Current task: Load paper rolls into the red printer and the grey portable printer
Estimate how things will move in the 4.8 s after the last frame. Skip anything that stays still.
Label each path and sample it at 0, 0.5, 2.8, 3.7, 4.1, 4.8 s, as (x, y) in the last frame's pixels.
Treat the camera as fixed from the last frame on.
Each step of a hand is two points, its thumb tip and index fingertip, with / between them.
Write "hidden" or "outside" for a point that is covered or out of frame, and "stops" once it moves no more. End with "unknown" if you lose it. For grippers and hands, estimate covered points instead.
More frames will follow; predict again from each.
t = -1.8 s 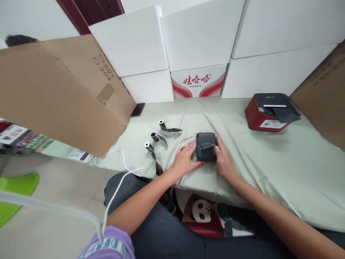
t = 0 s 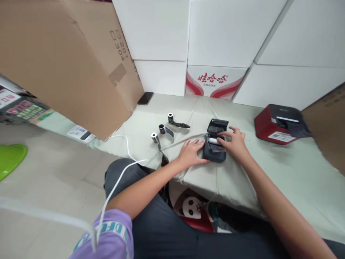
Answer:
grey portable printer: (216, 147) (216, 146) (218, 149) (219, 137) stops
white paper roll with dark tail: (215, 141) (216, 141) hidden (179, 99) (178, 111) (178, 112)
left hand: (209, 162)/(206, 141) (210, 163)/(208, 141) (213, 163)/(216, 143) (214, 164)/(213, 150) (214, 163)/(212, 152) unknown

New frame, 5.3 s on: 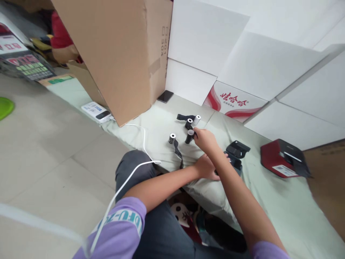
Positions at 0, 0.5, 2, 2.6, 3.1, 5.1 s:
grey portable printer: (233, 159) hidden (233, 168) (231, 167) (232, 168) (315, 204)
right hand: (196, 136)/(193, 136) (198, 139)/(198, 135) (241, 158)/(236, 156) (235, 162)/(235, 153) (242, 169)/(245, 164) unknown

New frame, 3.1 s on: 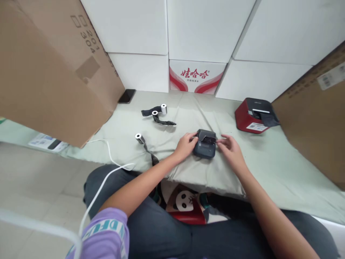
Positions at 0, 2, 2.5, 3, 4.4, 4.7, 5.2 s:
grey portable printer: (205, 145) (273, 149) stops
red printer: (255, 116) hidden (240, 116) (205, 134) stops
left hand: (197, 138)/(199, 133) (241, 114)/(236, 109) (233, 118)/(231, 108) unknown

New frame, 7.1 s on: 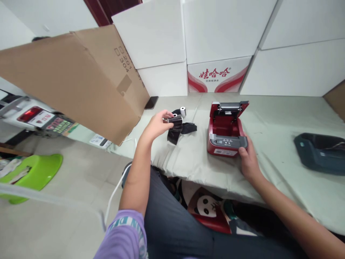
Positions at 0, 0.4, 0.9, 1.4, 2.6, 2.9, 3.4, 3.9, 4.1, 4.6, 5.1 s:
red printer: (226, 133) (226, 133) (226, 133) (226, 134) (235, 131) (235, 131) (235, 131) (234, 133) (234, 136) (231, 134) (229, 135)
black paper roll with white end: (174, 120) (185, 121) (194, 128) (193, 129) (222, 142) (220, 132) (227, 130) (229, 132) (229, 132) hidden hidden
left hand: (172, 126)/(174, 119) (185, 126)/(189, 116) (195, 114)/(200, 123) (197, 120)/(193, 132) (224, 150)/(226, 139) (220, 139)/(222, 128) (224, 131)/(228, 128) (232, 152)/(234, 137) (226, 148)/(231, 147) (223, 151)/(226, 126) (217, 150)/(219, 127)
right hand: (239, 147)/(241, 132) (239, 147)/(241, 132) (239, 146)/(240, 132) (239, 147)/(240, 132) (222, 146)/(220, 143) (257, 125)/(255, 124) (251, 130)/(249, 131) (250, 117)/(244, 106) (250, 119)/(244, 111) (241, 132)/(241, 116) (241, 132)/(240, 120)

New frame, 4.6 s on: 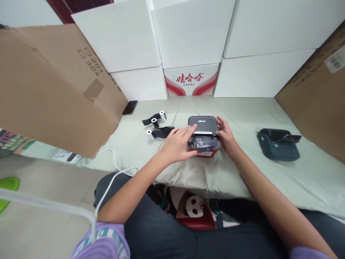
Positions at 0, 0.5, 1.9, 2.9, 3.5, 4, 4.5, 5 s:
grey portable printer: (278, 145) (278, 145) (278, 145) (274, 144) (199, 138) (197, 141) stops
red printer: (203, 136) (202, 137) (251, 110) (242, 112) stops
left hand: (199, 152)/(200, 128) (195, 152)/(195, 129) (248, 121)/(239, 100) (269, 162)/(257, 132) (200, 154)/(194, 128) (194, 157)/(190, 136) (192, 156)/(190, 138) (191, 154)/(190, 138)
right hand: (214, 132)/(214, 118) (214, 132)/(213, 121) (256, 120)/(258, 105) (289, 130)/(280, 129) (216, 123)/(207, 122) (208, 133)/(203, 129) (206, 137)/(206, 129) (206, 139)/(206, 129)

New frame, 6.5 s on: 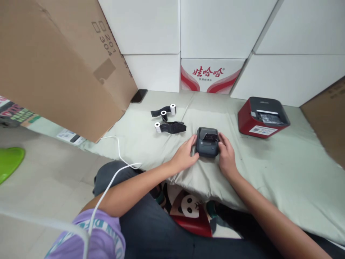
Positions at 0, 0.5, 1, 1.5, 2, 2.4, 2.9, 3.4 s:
grey portable printer: (208, 142) (208, 142) (208, 142) (207, 141) (208, 139) (209, 139) (208, 131) (207, 129)
black paper roll with dark core: hidden hidden hidden hidden (209, 132) (212, 129) (163, 127) (160, 135)
left hand: (197, 154)/(197, 133) (192, 151)/(197, 139) (192, 149)/(197, 140) (203, 147)/(195, 132) (202, 147)/(196, 132) (203, 147)/(196, 134) (203, 156)/(202, 145) (206, 160)/(204, 146)
right hand: (219, 141)/(218, 132) (216, 143)/(217, 132) (217, 143)/(218, 133) (220, 141)/(220, 132) (216, 130)/(214, 130) (210, 129)/(214, 127) (163, 129)/(158, 125) (165, 109)/(165, 104)

